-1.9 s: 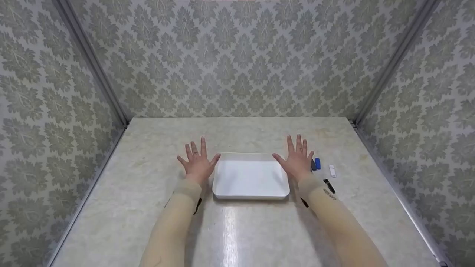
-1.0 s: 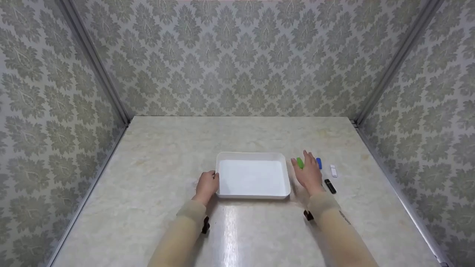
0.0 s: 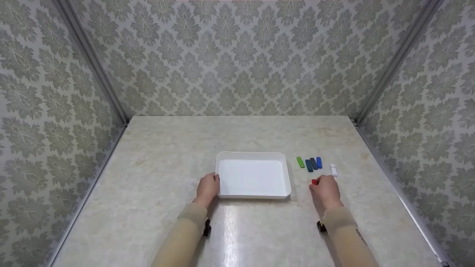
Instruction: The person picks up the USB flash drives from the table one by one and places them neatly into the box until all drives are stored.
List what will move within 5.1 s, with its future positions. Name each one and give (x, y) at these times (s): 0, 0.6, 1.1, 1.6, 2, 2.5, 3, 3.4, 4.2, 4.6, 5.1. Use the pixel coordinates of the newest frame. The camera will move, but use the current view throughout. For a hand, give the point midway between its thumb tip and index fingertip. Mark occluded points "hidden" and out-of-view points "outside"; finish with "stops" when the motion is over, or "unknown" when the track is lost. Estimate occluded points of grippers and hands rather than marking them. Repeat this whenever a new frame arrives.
red USB flash drive: (315, 182) (311, 182) (311, 181) (310, 181) (302, 166) (275, 156) (248, 154) (238, 159) (229, 175) (228, 176) hidden
right hand: (308, 183) (305, 183) (308, 182) (307, 182) (299, 170) (271, 158) (245, 156) (235, 163) (227, 176) stops

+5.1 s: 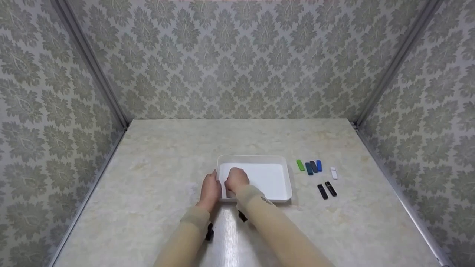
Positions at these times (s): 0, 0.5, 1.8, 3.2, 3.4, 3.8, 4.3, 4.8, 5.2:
black USB flash drive: (322, 191) (322, 191) (322, 191) hidden (319, 186) (318, 187) (318, 186) stops
right hand: (226, 182) (225, 180) (262, 156) (314, 185) stops

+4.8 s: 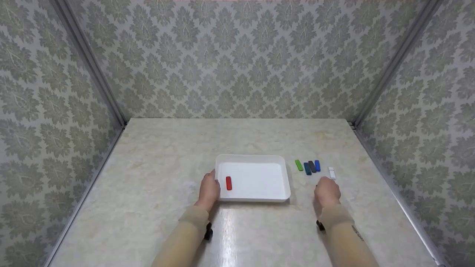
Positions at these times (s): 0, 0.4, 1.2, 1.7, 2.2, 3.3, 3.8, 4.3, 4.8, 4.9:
black USB flash drive: (316, 186) (316, 183) (297, 169) (276, 166) (256, 168) (235, 179) (234, 180) hidden hidden hidden
right hand: (315, 186) (313, 184) (295, 173) (274, 170) (255, 171) (233, 181) stops

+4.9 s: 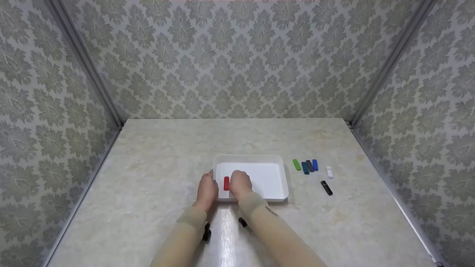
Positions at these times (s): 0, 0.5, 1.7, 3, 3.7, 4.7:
right hand: (229, 181) (229, 181) (247, 171) (301, 172) (318, 183) (323, 187)

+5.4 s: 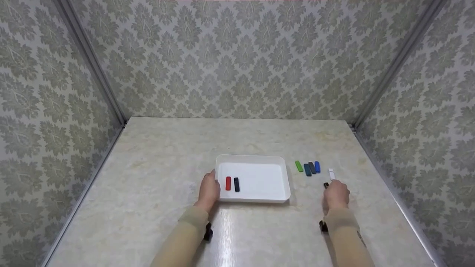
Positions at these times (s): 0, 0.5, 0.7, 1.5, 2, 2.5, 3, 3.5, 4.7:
glossy black USB flash drive: (327, 185) (326, 185) (326, 183) (317, 177) (306, 172) (293, 171) (278, 171) (263, 173) (245, 181)
right hand: (326, 188) (325, 187) (323, 186) (314, 182) (303, 177) (289, 178) (275, 175) (260, 176) (242, 184)

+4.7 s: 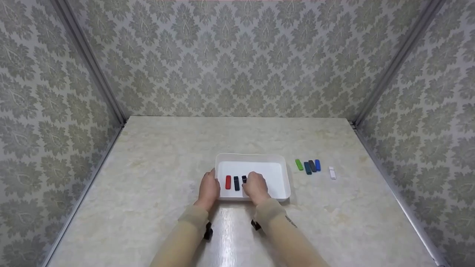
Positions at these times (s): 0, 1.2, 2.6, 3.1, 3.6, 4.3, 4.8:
right hand: (242, 182) (239, 182) (246, 179) (259, 171) (289, 162) (325, 168) (329, 172)

